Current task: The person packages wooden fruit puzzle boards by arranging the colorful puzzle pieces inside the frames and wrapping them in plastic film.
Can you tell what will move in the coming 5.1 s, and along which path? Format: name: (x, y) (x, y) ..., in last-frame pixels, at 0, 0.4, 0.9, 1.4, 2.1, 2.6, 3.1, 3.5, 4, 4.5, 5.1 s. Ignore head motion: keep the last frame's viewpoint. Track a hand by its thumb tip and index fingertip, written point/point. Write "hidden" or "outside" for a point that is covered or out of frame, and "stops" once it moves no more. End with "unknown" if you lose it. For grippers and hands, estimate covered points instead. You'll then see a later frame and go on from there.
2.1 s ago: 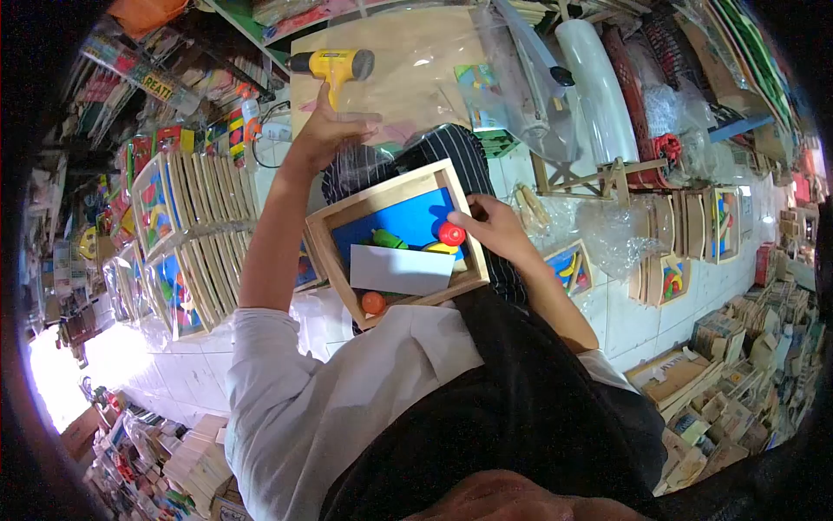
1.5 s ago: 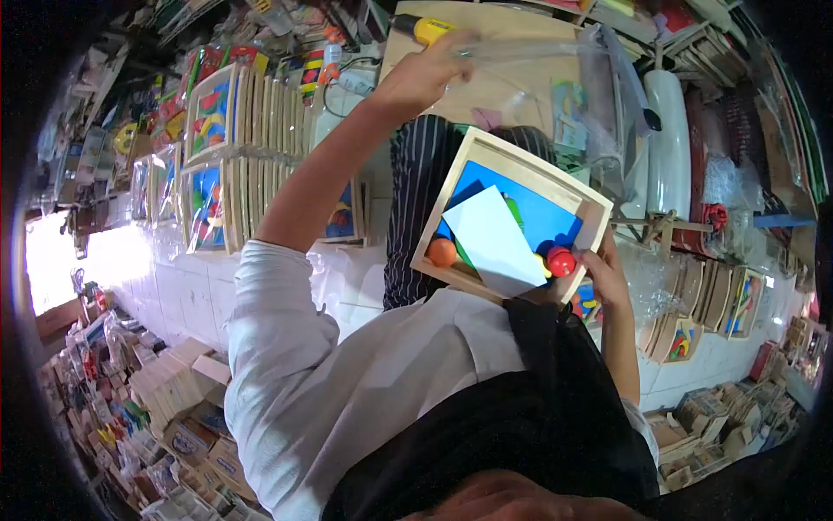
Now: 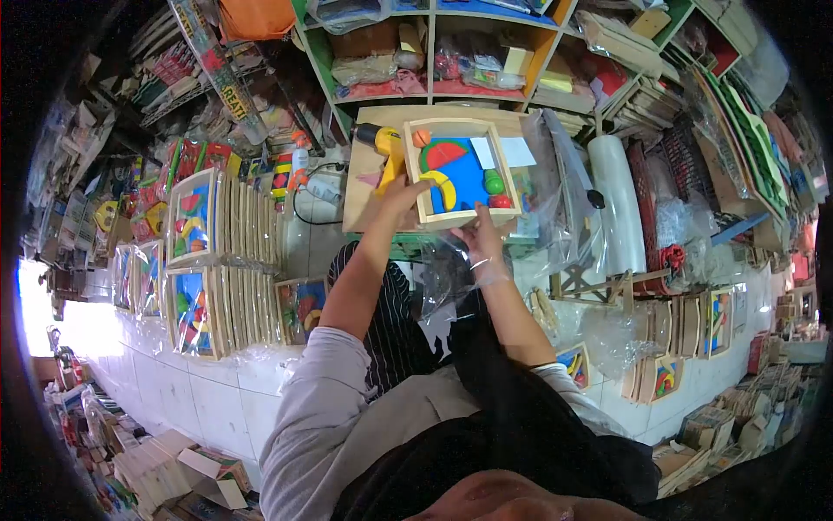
wooden fruit puzzle tray: (461, 171) (457, 160) (458, 161) (462, 165) (464, 170) (462, 163) (461, 160) (458, 160) (456, 158) (474, 171) (469, 153)
printed label card with white back: (504, 152) (504, 152) (504, 152) (504, 152) (504, 152) (504, 152) (528, 167) (529, 202) (505, 188) (480, 165) (480, 152)
clear plastic film sleeve: (462, 260) (475, 251) (473, 258) (497, 252) (500, 248) (487, 241) (490, 231) (493, 232) (497, 226) (502, 233) (484, 244)
left hand: (428, 178)/(420, 172) (424, 167)/(428, 171) (423, 167)/(421, 171) (426, 172)/(429, 174) (433, 176)/(433, 178) (430, 170)/(430, 169) (429, 168)/(429, 166) (428, 168)/(428, 168) (429, 168)/(430, 167) (449, 178)/(451, 182) (434, 158)/(435, 159)
right hand: (477, 206)/(506, 216) (488, 221)/(513, 213) (594, 253)/(586, 251) (575, 267)/(564, 274) (598, 266)/(590, 255) (528, 190)/(530, 175) (533, 176)/(533, 170) (546, 206)/(542, 204) (516, 173)/(524, 152) (503, 169)/(506, 148) (594, 273)/(565, 272)

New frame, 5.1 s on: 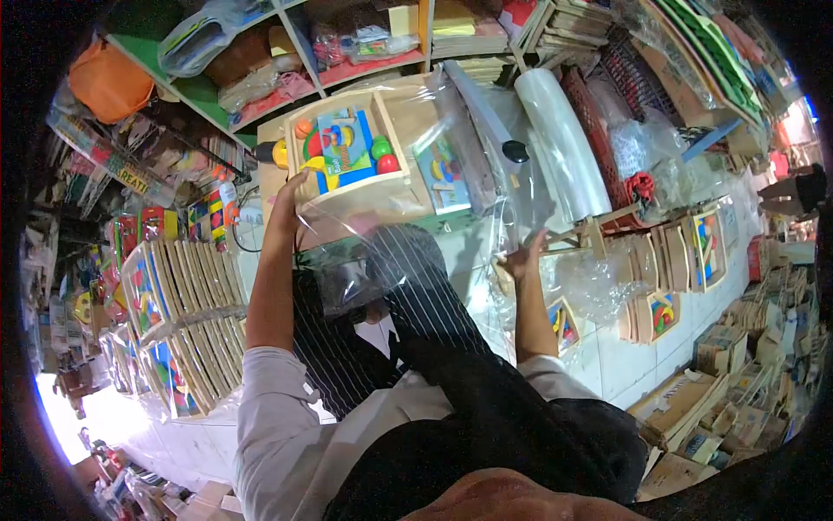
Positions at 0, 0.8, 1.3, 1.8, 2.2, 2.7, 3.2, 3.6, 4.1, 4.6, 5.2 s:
wooden fruit puzzle tray: (345, 148) (376, 142) (374, 156) (383, 151) (423, 135) (421, 134) stops
clear plastic film sleeve: (416, 228) (430, 204) (408, 191) (410, 193) (427, 179) (429, 187) (437, 180) (429, 194) (430, 194) (423, 195) (420, 182)
left hand: (303, 172)/(313, 168) (338, 161)/(341, 163) (334, 177)/(335, 176) (343, 175)/(342, 177) (385, 153)/(389, 158) (386, 154)/(387, 160) (391, 143)/(392, 148) (387, 150)/(389, 151) (393, 145)/(390, 148) stops
right hand: (545, 230)/(515, 233) (587, 219)/(592, 215) (476, 90)/(461, 82) (469, 96)/(463, 93) (527, 75)/(526, 74) (490, 150)/(492, 136) (489, 108)/(475, 102) (480, 112)/(478, 105) (480, 142)/(492, 129) (475, 145)/(494, 129) (468, 83)/(465, 76)

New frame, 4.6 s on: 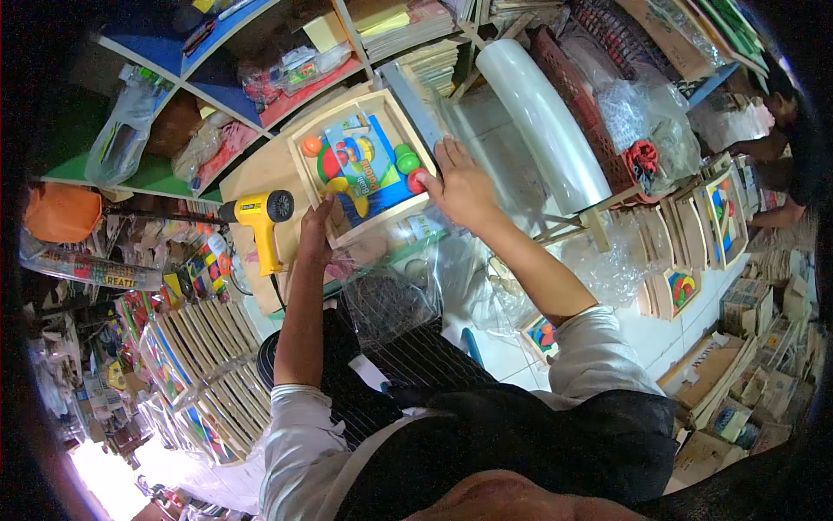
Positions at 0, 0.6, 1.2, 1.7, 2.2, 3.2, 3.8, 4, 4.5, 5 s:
wooden fruit puzzle tray: (363, 165) (361, 164) (345, 138) (328, 112) (326, 112) (266, 398) (317, 402) stops
printed label card with white back: (359, 155) (359, 155) (359, 155) (359, 155) (359, 155) (359, 155) (359, 155) (359, 155) (359, 155) (346, 355)
clear plastic film sleeve: (384, 234) (378, 219) (367, 199) (357, 172) (366, 170) (326, 394) (362, 377) (369, 387) (335, 420) (339, 406)
heat sealer arm with black knob: (414, 113) (430, 124) (430, 124) (419, 116) (421, 120) stops
clear plastic film offcut: hidden hidden hidden (433, 85) (433, 85) (623, 121) (554, 189) stops
left hand: (328, 197)/(335, 193) (327, 195)/(330, 195) (309, 168)/(316, 168) (296, 138)/(309, 137) (298, 137)/(309, 139) (281, 441)/(283, 422) (368, 419)/(385, 411) (389, 458)/(390, 448) (406, 442)/(392, 433) (261, 398)/(245, 389)
right hand: (421, 176)/(444, 144) (413, 84)/(409, 76) (439, 50)/(444, 37) (447, 158)/(447, 139) (455, 169)/(455, 149) (683, 163)/(689, 163) (450, 365)/(463, 364) (437, 365)/(445, 368) (398, 409)/(382, 400) (340, 392)/(312, 385)

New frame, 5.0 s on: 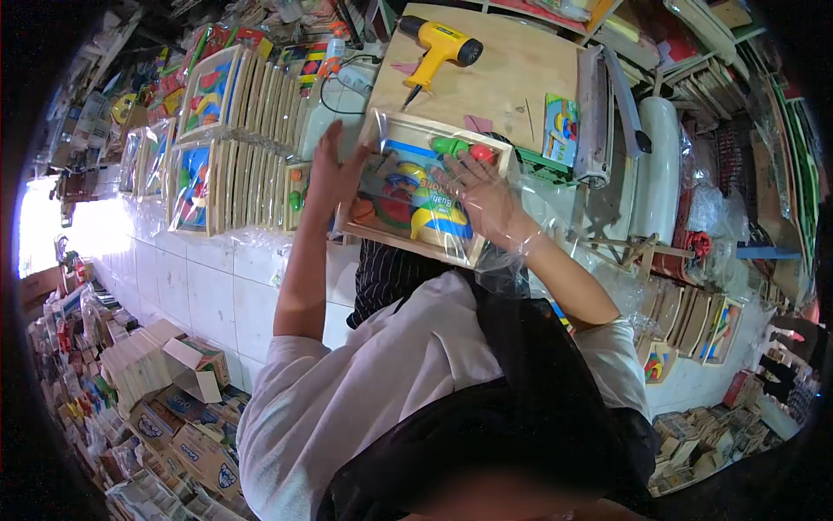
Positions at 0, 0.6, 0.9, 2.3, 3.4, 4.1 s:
wooden fruit puzzle tray: (422, 189) (416, 181) (410, 181) (392, 182) (398, 185) (553, 98)
printed label card with white back: (419, 198) (416, 187) (471, 184) hidden hidden hidden
clear plastic film sleeve: (449, 208) (454, 194) (460, 194) (455, 193) (475, 194) (575, 115)
left hand: (371, 146)/(355, 128) (363, 155)/(370, 160) (350, 161)/(354, 163) (323, 173)/(333, 167) (326, 192)/(339, 190) (519, 75)/(513, 84)
right hand: (462, 196)/(440, 172) (456, 189)/(437, 174) (523, 184)/(512, 168) (482, 208)/(475, 205) (563, 139)/(559, 136) (640, 112)/(638, 119)

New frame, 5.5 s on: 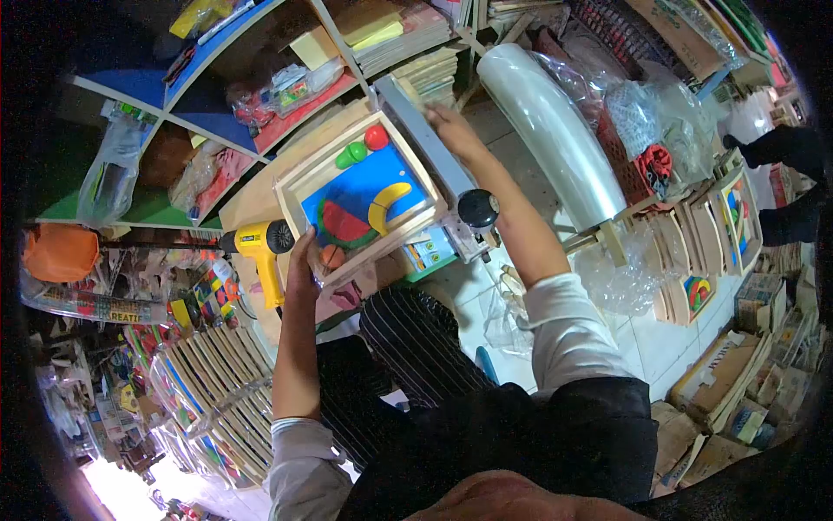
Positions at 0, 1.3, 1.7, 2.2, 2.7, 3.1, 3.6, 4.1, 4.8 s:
wooden fruit puzzle tray: (361, 195) (354, 193) (353, 195) (354, 199) (276, 270) (410, 320) (592, 364) (589, 363) (588, 350)
clear plastic film sleeve: (380, 185) (366, 190) (361, 192) (366, 198) (289, 279) (420, 335) (593, 365) (589, 363) (588, 354)
heat sealer arm with black knob: (427, 141) (410, 146) (401, 134) (428, 145) stops
left hand: (309, 230)/(322, 222) (306, 226)/(317, 227) (307, 223)/(315, 224) (307, 235)/(318, 232) (238, 346)/(247, 330) (328, 390)/(334, 371) (580, 393)/(586, 335) (378, 423)/(344, 354) (322, 427)/(321, 421)
right hand: (424, 115)/(419, 106) (432, 207)/(438, 175) (421, 211)/(436, 172) (459, 187)/(472, 160) (535, 288)/(536, 287) (522, 336)/(528, 321) (606, 395)/(599, 387) (601, 386)/(599, 386) (572, 330)/(596, 316)

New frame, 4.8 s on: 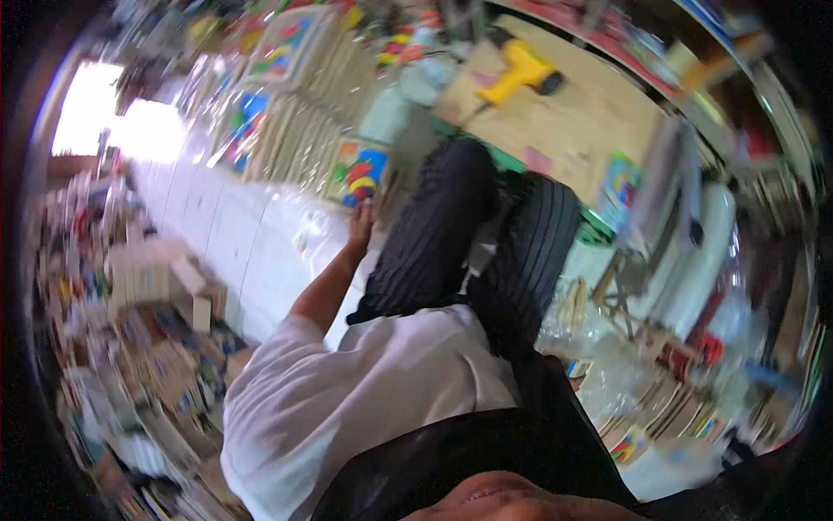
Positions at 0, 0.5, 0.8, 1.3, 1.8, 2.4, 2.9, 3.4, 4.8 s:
wooden fruit puzzle tray: (359, 175) (360, 180) (360, 183) (361, 166) (357, 155) (445, 117) (492, 188) (498, 212) (498, 263)
thin metal blade: hidden hidden (587, 155) hidden hidden hidden hidden (614, 248) (609, 293)
left hand: (369, 204)/(367, 200) (348, 201)/(359, 200) (352, 202)/(347, 206) (344, 187)/(362, 182) (337, 180)/(359, 174) (365, 121)/(410, 125) (424, 169)/(462, 177) (431, 198)/(456, 199) (584, 295)/(591, 289)
right hand: (568, 364)/(586, 376) (571, 311)/(586, 304) (598, 183)/(601, 182) (589, 172)/(598, 177) (605, 176)/(604, 170) (456, 176)/(446, 155) (559, 217)/(618, 193) (605, 239)/(607, 231) (591, 278)/(590, 278)

